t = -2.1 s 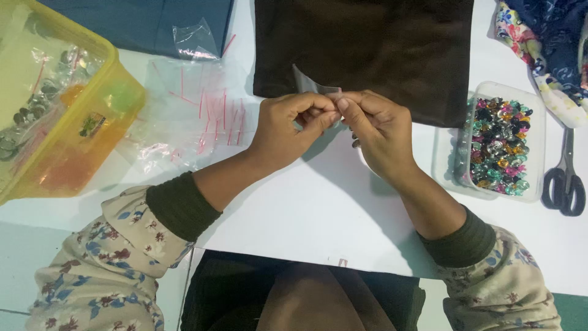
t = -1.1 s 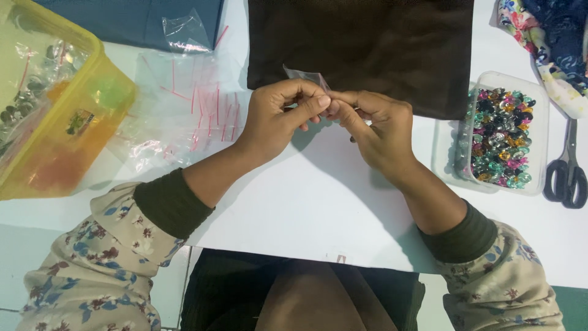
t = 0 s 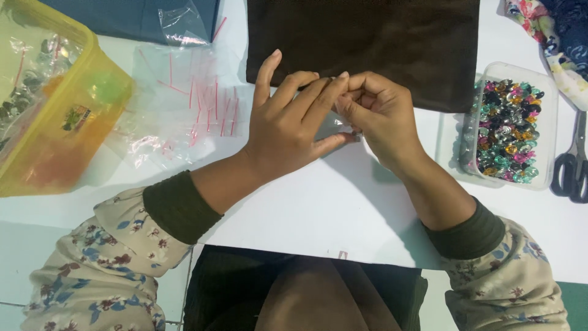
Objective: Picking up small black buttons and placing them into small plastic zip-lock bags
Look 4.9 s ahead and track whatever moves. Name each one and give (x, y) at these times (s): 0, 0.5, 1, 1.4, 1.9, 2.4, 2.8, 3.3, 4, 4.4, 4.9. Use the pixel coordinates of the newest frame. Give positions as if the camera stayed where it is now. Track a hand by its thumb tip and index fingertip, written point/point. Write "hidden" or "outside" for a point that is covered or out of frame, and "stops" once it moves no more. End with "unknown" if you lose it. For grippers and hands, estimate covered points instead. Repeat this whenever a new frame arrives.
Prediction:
small clear zip-lock bag: (333, 120) (324, 107) (328, 114) (324, 110) stops
small dark button: hidden (354, 114) (354, 116) (350, 97) hidden hidden hidden hidden hidden hidden hidden
small dark button: hidden (355, 124) (355, 124) (355, 124) (355, 124) (354, 123) (343, 98) (301, 120) hidden hidden hidden
small dark button: hidden hidden hidden hidden hidden hidden hidden (357, 104) (350, 91) hidden hidden
left hand: (362, 128)/(342, 77) (345, 107)/(333, 75) (349, 131)/(345, 82) (348, 128)/(340, 79) stops
right hand: (336, 97)/(336, 95) (351, 92)/(352, 79) (355, 113)/(352, 108) (352, 93)/(356, 90) (357, 101)/(357, 99) (354, 115)/(353, 112) (351, 94)/(352, 90) (360, 96)/(360, 89) (354, 86)/(358, 86) (366, 87)/(362, 94) (362, 111)/(359, 106)

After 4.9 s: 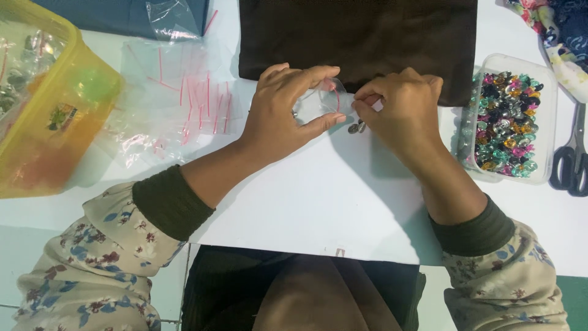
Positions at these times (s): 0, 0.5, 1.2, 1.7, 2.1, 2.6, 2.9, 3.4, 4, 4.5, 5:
small dark button: (356, 104) (339, 85) hidden hidden hidden hidden hidden hidden hidden hidden hidden
small dark button: (361, 120) (361, 120) (361, 120) (361, 120) (361, 119) (350, 86) hidden hidden hidden hidden hidden
left hand: (343, 117)/(336, 73) (341, 117)/(336, 73) (343, 117)/(336, 76) (342, 119)/(335, 75) (342, 116)/(335, 74) (341, 117)/(335, 73) (343, 118)/(336, 73) (343, 117)/(335, 73) (342, 116)/(335, 72) (343, 115)/(335, 70) (334, 110)/(333, 71)
right hand: (359, 105)/(356, 100) (345, 87)/(346, 81) (374, 103)/(369, 107) (359, 81)/(359, 77) (369, 117)/(359, 118) (352, 85)/(357, 81) (364, 103)/(357, 95) (373, 112)/(365, 114) (352, 116)/(350, 112) (361, 78)/(366, 73) (324, 118)/(329, 99)

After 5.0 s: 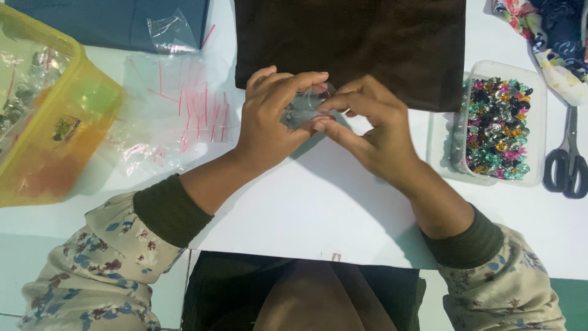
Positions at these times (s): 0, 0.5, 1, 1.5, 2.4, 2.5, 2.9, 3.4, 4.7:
small clear zip-lock bag: (306, 108) (327, 118) (320, 132) (207, 152) outside outside outside hidden hidden
left hand: (326, 117)/(323, 80) (326, 108)/(324, 83) (313, 109)/(315, 107) (199, 175)/(181, 162) outside outside outside (132, 78)/(142, 84) (467, 118)/(485, 128)
right hand: (316, 125)/(320, 107) (335, 98)/(338, 88) (335, 93)/(332, 92) (222, 120)/(222, 112) (16, 122)/outside (46, 121)/(56, 127) (12, 97)/outside (226, 89)/(195, 97) (526, 115)/(497, 106)

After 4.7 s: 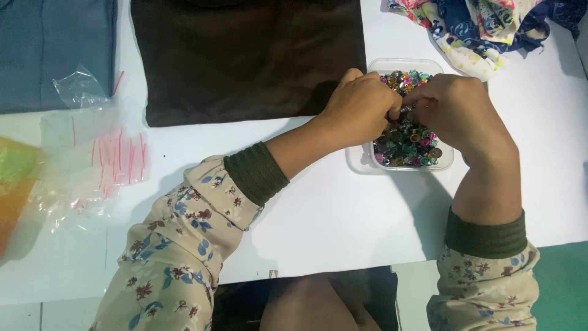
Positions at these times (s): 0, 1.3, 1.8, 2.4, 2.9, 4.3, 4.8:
shiny black button: hidden hidden hidden hidden hidden (408, 78) (275, 136)
left hand: (378, 117)/(395, 124) (392, 107)/(397, 93) (387, 99)/(393, 95) (382, 99)/(391, 98) (381, 102)/(389, 104) (379, 85)/(393, 81) (250, 125)/(256, 122)
right hand: (428, 105)/(401, 102) (401, 106)/(401, 97) (399, 100)/(395, 86) (432, 79)/(417, 71) (436, 105)/(427, 101) (416, 75)/(417, 77) (282, 134)/(282, 137)

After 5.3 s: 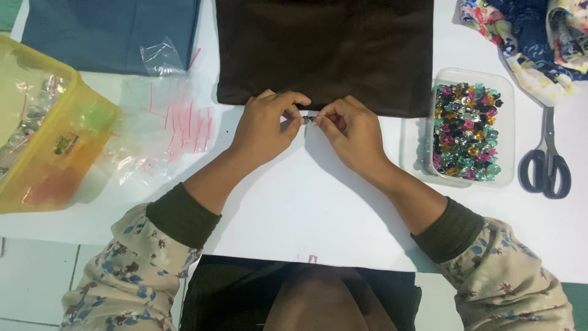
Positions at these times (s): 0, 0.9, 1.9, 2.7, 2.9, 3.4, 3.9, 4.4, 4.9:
shiny black button: hidden hidden hidden hidden hidden (454, 79) (306, 110) (307, 128) (307, 130)
shiny black button: hidden hidden hidden hidden hidden (471, 75) (336, 124) (314, 124) (314, 126)
left hand: (299, 122)/(307, 105) (373, 123)/(386, 121) (472, 102)/(476, 97) (469, 87)/(474, 92) (468, 88)/(472, 93) (447, 81)/(460, 76) (300, 115)/(308, 107) (299, 130)/(303, 126) (311, 119)/(321, 108)
right hand: (321, 120)/(322, 121) (453, 78)/(450, 72) (487, 96)/(483, 98) (468, 116)/(464, 112) (461, 118)/(470, 118) (479, 71)/(478, 70) (341, 123)/(340, 121) (321, 122)/(323, 122) (330, 127)/(330, 121)

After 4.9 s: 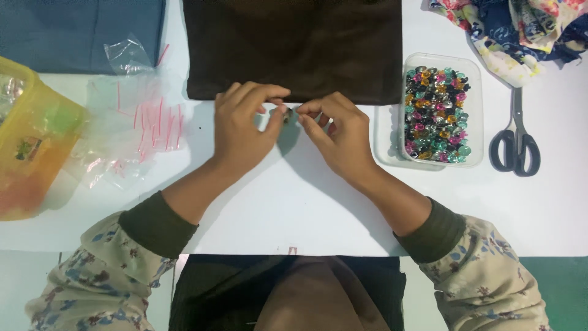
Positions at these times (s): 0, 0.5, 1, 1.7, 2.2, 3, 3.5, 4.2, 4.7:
left hand: (280, 109)/(288, 97) (412, 123)/(425, 110) (409, 130)/(413, 133) (429, 110)/(431, 113) (413, 103)/(435, 106) (453, 95)/(459, 83) (434, 96)/(441, 93) (434, 100)/(438, 99) (432, 105)/(437, 102)
right hand: (300, 117)/(299, 110) (435, 99)/(434, 98) (439, 149)/(437, 126) (461, 150)/(466, 141) (457, 145)/(447, 146) (456, 87)/(455, 90) (460, 105)/(434, 98) (438, 135)/(439, 120) (460, 114)/(442, 101)

